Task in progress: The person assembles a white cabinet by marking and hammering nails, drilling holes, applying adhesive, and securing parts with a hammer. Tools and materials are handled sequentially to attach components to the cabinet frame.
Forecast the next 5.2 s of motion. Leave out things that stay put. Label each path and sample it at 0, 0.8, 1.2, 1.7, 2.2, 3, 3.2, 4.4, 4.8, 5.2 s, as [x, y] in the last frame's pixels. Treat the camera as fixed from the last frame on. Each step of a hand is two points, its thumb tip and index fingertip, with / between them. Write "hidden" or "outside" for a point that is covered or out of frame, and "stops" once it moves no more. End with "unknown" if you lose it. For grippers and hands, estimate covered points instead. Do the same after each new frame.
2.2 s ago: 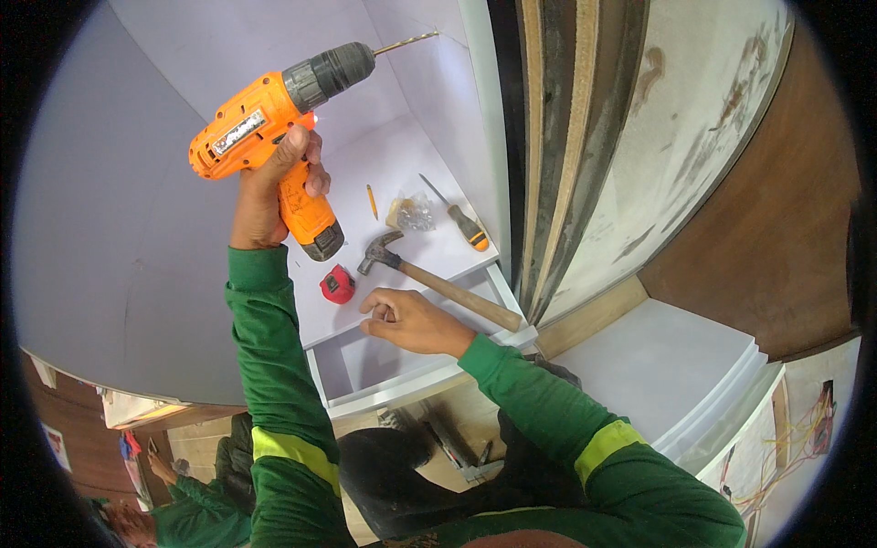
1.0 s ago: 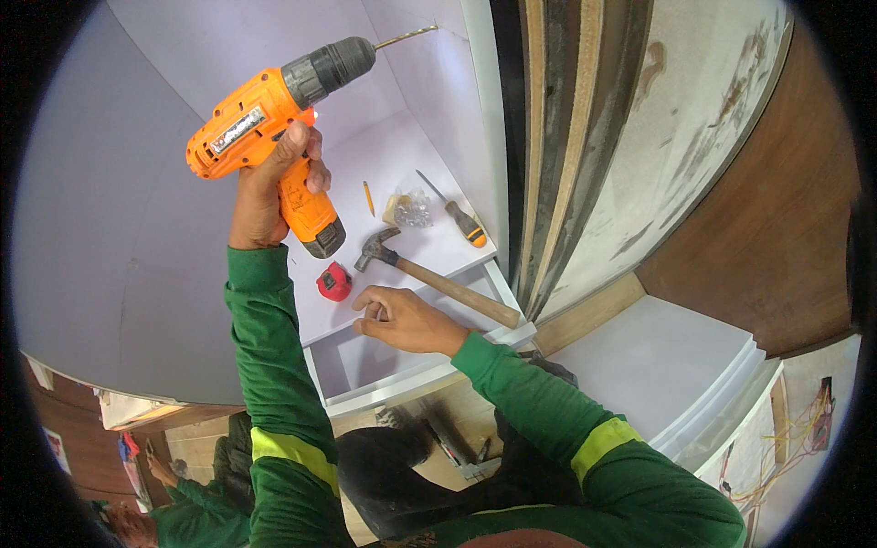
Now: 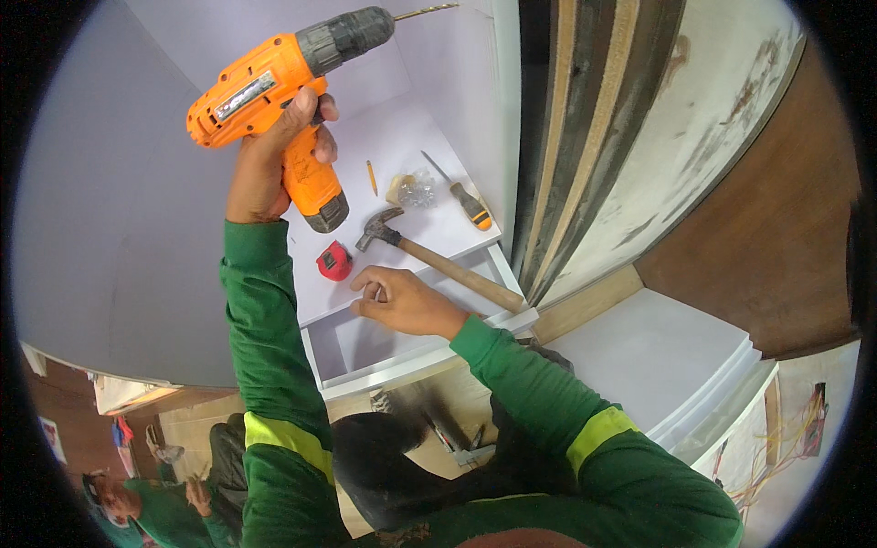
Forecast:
orange cordless drill: [278, 85] [305, 387] [327, 374] [321, 366] [281, 250] [289, 106] [282, 100] [286, 98] [285, 95] [281, 82]
left hand: [306, 94]/[321, 87] [307, 408]/[330, 379] [337, 399]/[350, 374] [331, 387]/[342, 364] [297, 262]/[321, 245] [310, 107]/[330, 106] [305, 101]/[325, 101] [307, 102]/[324, 101] [313, 101]/[325, 98] [313, 91]/[323, 91]
right hand: [355, 308]/[357, 291] [446, 247]/[447, 241] [364, 203]/[368, 196] [512, 273]/[513, 270] [543, 356]/[547, 345] [472, 263]/[459, 261] [458, 233]/[443, 229] [422, 15]/[414, 17] [427, 11]/[420, 13] [451, 8]/[436, 5]

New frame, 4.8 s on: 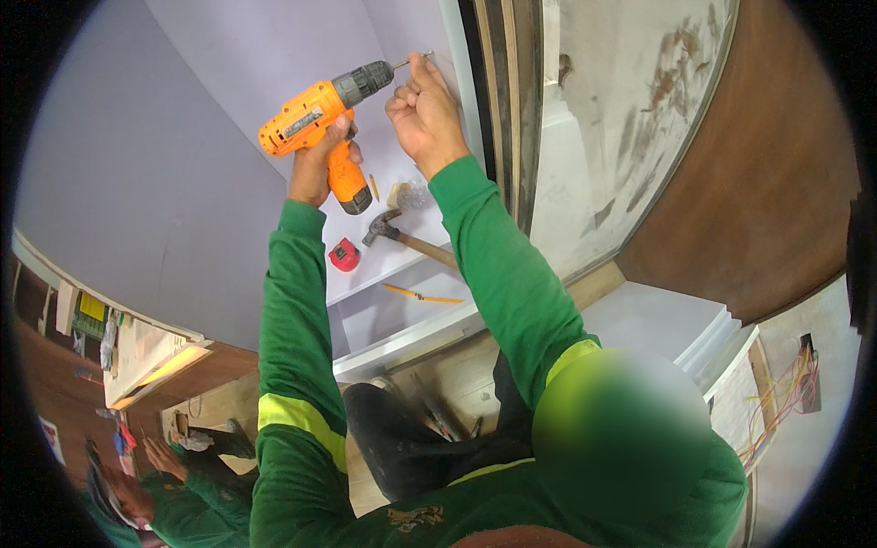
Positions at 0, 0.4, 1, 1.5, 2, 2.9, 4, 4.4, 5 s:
orange cordless drill: [319, 112] [317, 103] [314, 116] [283, 200] [289, 206] [309, 215] hidden hidden [307, 231]
small metal shelf pin: hidden hidden hidden hidden hidden [435, 256] [338, 338] [306, 365] [263, 420]
caulking gun with adhesive tube: [436, 411] [436, 411] [436, 411] [436, 411] [436, 411] [436, 411] [436, 411] [444, 415] [427, 439]
left hand: [341, 117]/[347, 116] [342, 110]/[346, 111] [332, 123]/[338, 121] [296, 200]/[312, 192] [298, 193]/[309, 195] [315, 223]/[308, 226] [321, 314]/[334, 305] [302, 370]/[307, 359] [258, 429]/[257, 417]
right hand: [419, 53]/[414, 54] [435, 51]/[425, 48] [425, 55]/[412, 53] [350, 105]/[336, 108] [402, 232]/[393, 226] [442, 255]/[429, 250] [395, 342]/[400, 350] [437, 422]/[442, 409] [433, 458]/[414, 438]

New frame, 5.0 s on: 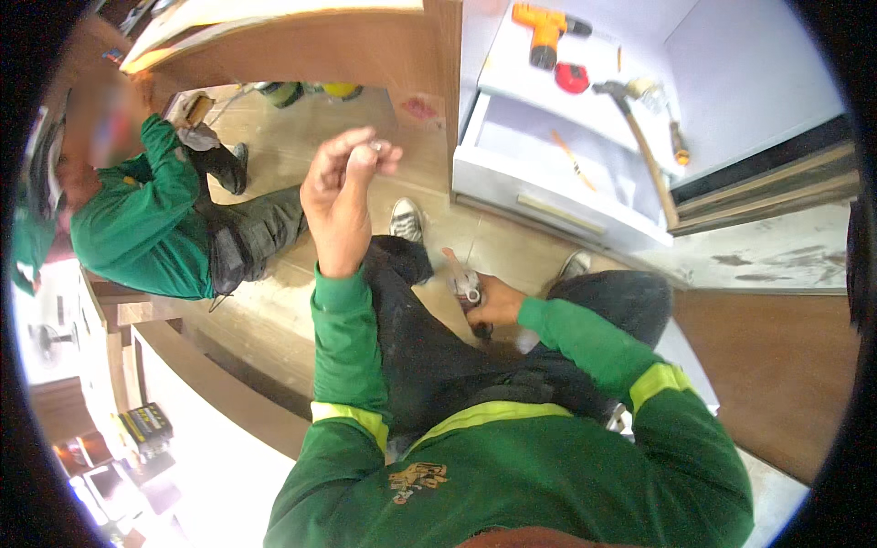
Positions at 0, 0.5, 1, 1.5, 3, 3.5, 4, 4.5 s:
small metal shelf pin: [377, 145] [514, 253] [536, 270] [539, 282] [526, 270] [528, 271] [529, 284] [532, 270]
caulking gun with adhesive tube: [471, 296] [533, 301] [532, 317] [530, 319] [527, 311] stops
left hand: [363, 151]/[366, 136] [503, 262]/[502, 227] [526, 285]/[523, 253] [535, 292]/[536, 265] [521, 284]/[516, 256] [520, 280]/[518, 256] [525, 288]/[526, 267] [526, 278]/[520, 257]
right hand: [467, 319]/[456, 284] [509, 330]/[515, 267] [506, 332]/[537, 275] [505, 338]/[534, 276] [501, 335]/[528, 276] [499, 334]/[525, 271] [501, 328]/[525, 266] [502, 324]/[530, 267]

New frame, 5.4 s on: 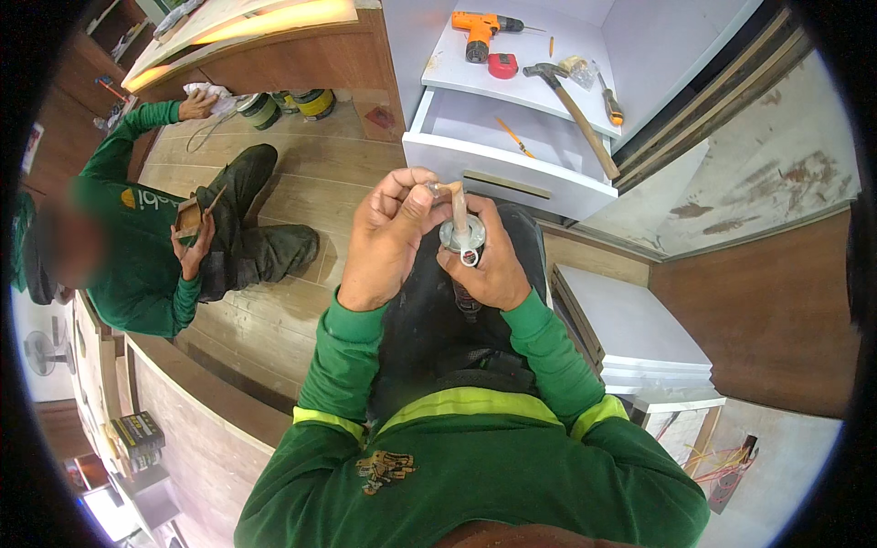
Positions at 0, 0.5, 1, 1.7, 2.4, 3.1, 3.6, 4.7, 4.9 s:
small metal shelf pin: [437, 188] [438, 180] [437, 174] [433, 174] [424, 172] [414, 171] [414, 171] [358, 177] [368, 178]
caulking gun with adhesive tube: [463, 240] [459, 234] [454, 233] [454, 231] [453, 229] [463, 233] [465, 234] [445, 248] [446, 243]
left hand: [422, 187]/[435, 177] [430, 182]/[434, 172] [427, 175]/[434, 169] [408, 166]/[436, 178] [410, 155]/[431, 177] [388, 159]/[417, 171] [392, 176]/[417, 171] [354, 176]/[357, 171] [362, 176]/[366, 173]
right hand: [442, 258]/[455, 203] [438, 251]/[453, 197] [433, 252]/[449, 195] [434, 247]/[452, 192] [431, 246]/[447, 192] [441, 252]/[458, 194] [448, 257]/[465, 213] [438, 248]/[444, 239] [441, 245]/[448, 238]

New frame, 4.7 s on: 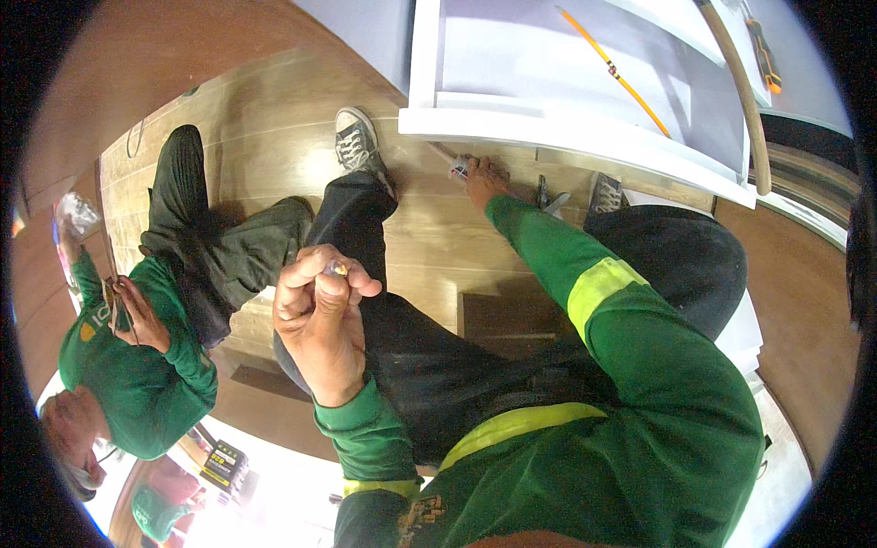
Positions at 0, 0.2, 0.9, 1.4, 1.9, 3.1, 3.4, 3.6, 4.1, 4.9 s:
small metal shelf pin: [337, 269] [355, 249] [793, 53] hidden hidden hidden hidden hidden hidden hidden
left hand: [329, 277]/[329, 248] [343, 259]/[346, 232] unknown
right hand: [469, 178]/[474, 164] [474, 180]/[480, 166] [577, 211]/[582, 182] [537, 219]/[537, 188] [525, 217]/[525, 188] [523, 204]/[520, 187] [531, 235]/[529, 191] [548, 240]/[542, 194] [533, 235]/[528, 185] [529, 221]/[536, 188]

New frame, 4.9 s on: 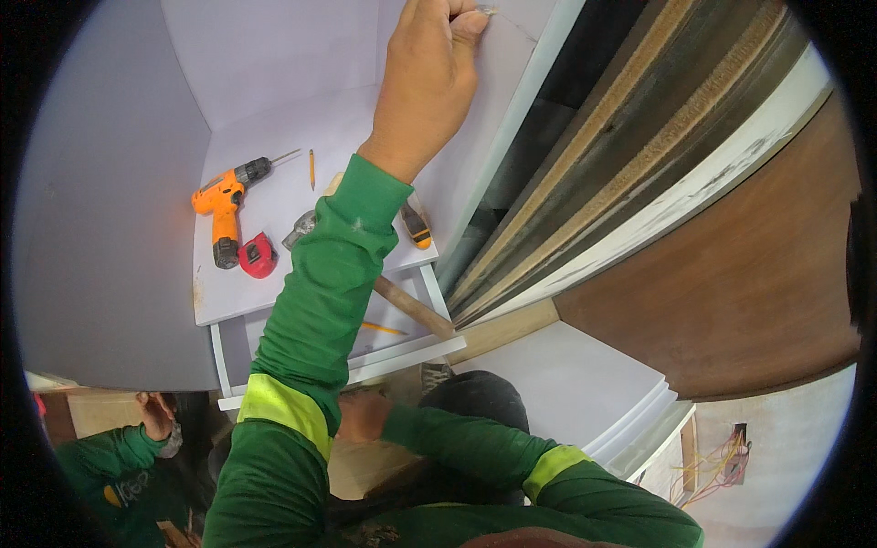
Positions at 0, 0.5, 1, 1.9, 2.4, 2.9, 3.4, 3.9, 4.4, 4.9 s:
claw hammer with wooden handle: [386, 289] [386, 289] [386, 289] [386, 289] [386, 289] [386, 289] [386, 289] [330, 266] outside outside
left hand: [482, 10]/[473, 20] [470, 15]/[470, 12] [466, 13]/[460, 12] [481, 16]/[468, 7] [477, 13]/[464, 6] [347, 290]/[328, 289] [398, 440]/[388, 430] [393, 421]/[382, 398] [377, 401]/[365, 372] [373, 396]/[363, 366]
right hand: [339, 433]/[337, 410] [339, 436]/[323, 404] [335, 439]/[320, 409] [312, 445]/[292, 416] [319, 442]/[299, 396] [337, 458]/[327, 431] [413, 294]/[429, 276] [369, 280]/[393, 260] [612, 8]/outside outside

